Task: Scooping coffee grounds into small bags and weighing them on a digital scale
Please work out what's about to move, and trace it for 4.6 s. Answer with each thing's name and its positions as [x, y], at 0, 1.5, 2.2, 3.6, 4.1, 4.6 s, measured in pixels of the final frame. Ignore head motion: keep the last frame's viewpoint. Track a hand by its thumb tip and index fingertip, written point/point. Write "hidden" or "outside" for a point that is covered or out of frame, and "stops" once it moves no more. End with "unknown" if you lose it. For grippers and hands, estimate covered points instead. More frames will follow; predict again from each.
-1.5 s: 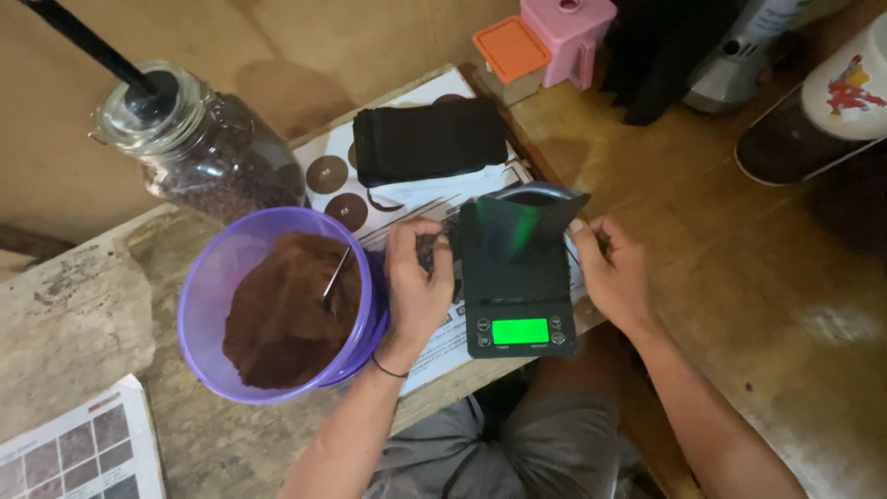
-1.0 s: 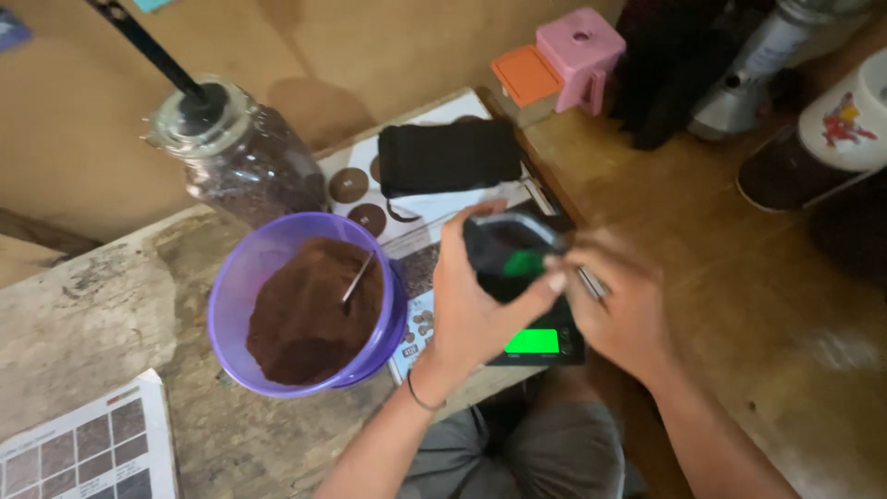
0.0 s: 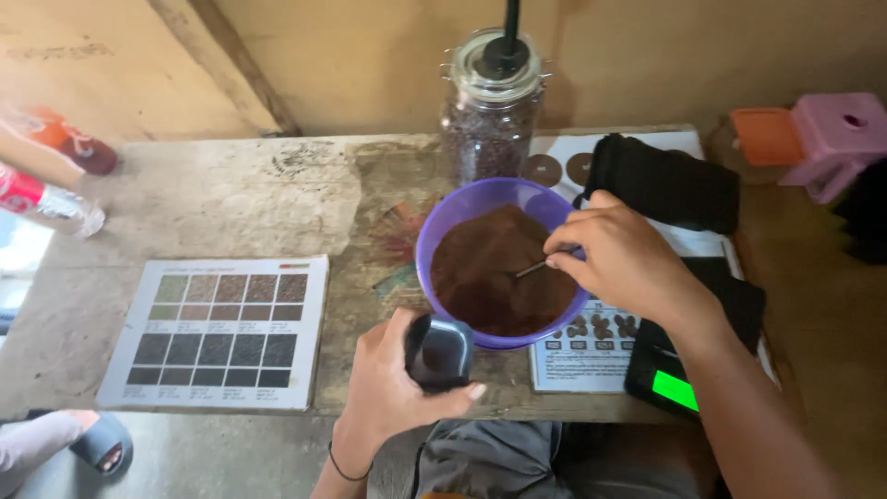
small black pouch: [439, 353] [456, 318] [458, 322] [743, 301] stops
small dark spoon: [536, 266] [540, 268] [536, 253] [561, 258] stops
left hand: [480, 390]/[430, 334] [494, 343]/[425, 298] [506, 343]/[441, 309] [716, 289]/[729, 286] [692, 286]/[718, 278] [644, 279]/[653, 266]
right hand: [549, 262]/[547, 256] [577, 250]/[570, 248] [545, 261]/[540, 250] [794, 327]/[795, 326] [795, 328]/[794, 321] [806, 321]/[788, 327]

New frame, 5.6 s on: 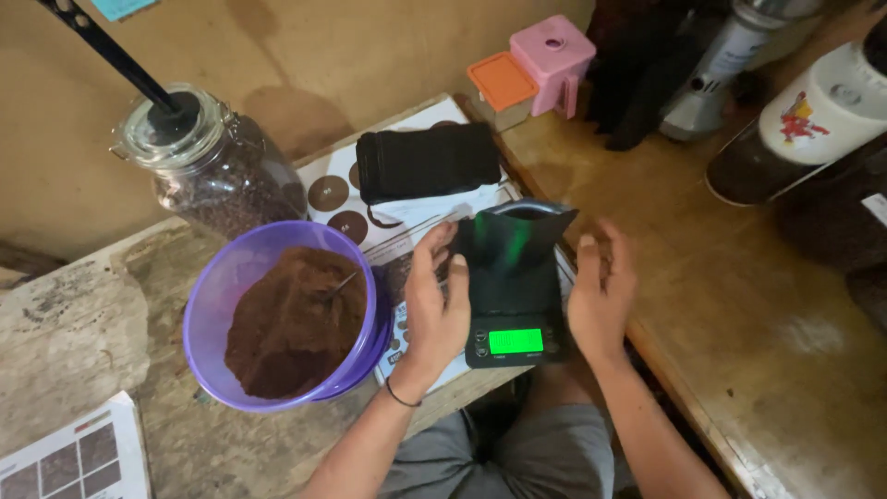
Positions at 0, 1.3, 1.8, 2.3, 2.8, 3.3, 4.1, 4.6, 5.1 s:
small black pouch: [521, 243] [622, 221] [627, 238] [635, 228] [637, 225] [635, 228] [643, 222] [658, 205] [674, 153]
left hand: [458, 259]/[447, 225] [651, 188]/[646, 189] [655, 207]/[660, 205] [647, 194]/[642, 196] [619, 183]/[615, 196] [645, 189]/[643, 193] [619, 183]/[620, 199] [619, 205]/[621, 206] [643, 157]/[641, 152]
right hand: [592, 236]/[601, 217] [663, 199]/[661, 209] [662, 213]/[665, 218] [675, 216]/[676, 217] [692, 207]/[693, 222] [685, 212]/[683, 221] [701, 196]/[708, 210] [719, 180]/[722, 174] [628, 192]/[683, 178]

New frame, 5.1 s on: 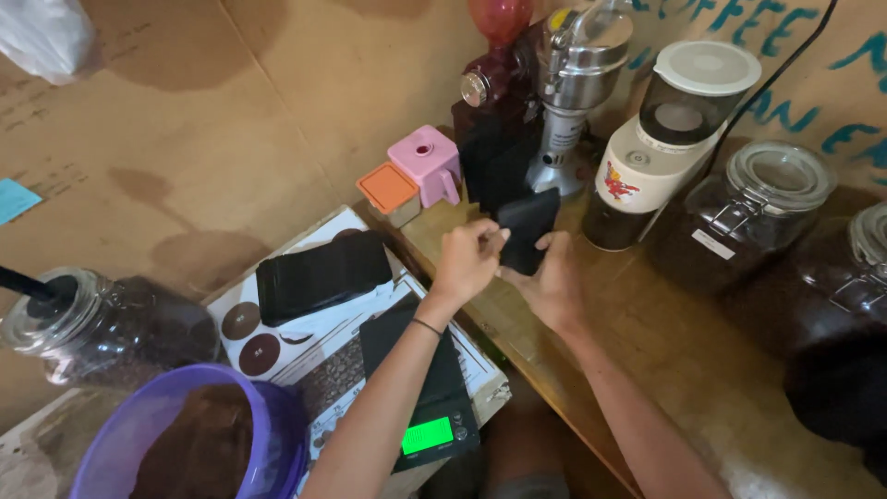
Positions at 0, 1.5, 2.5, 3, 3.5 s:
small black pouch: [527, 230] [528, 183] [517, 189] stops
small black pouch: [324, 277] [324, 277] [323, 272] [356, 250] [371, 262]
left hand: [501, 239]/[501, 234] [505, 225]/[496, 213] [326, 327]/[306, 304] [319, 327]/[289, 301] [296, 315]/[283, 296]
right hand: [501, 270]/[543, 248] [519, 227]/[539, 218] [352, 266]/[380, 245] [364, 264]/[385, 259] [399, 264]/[404, 257]

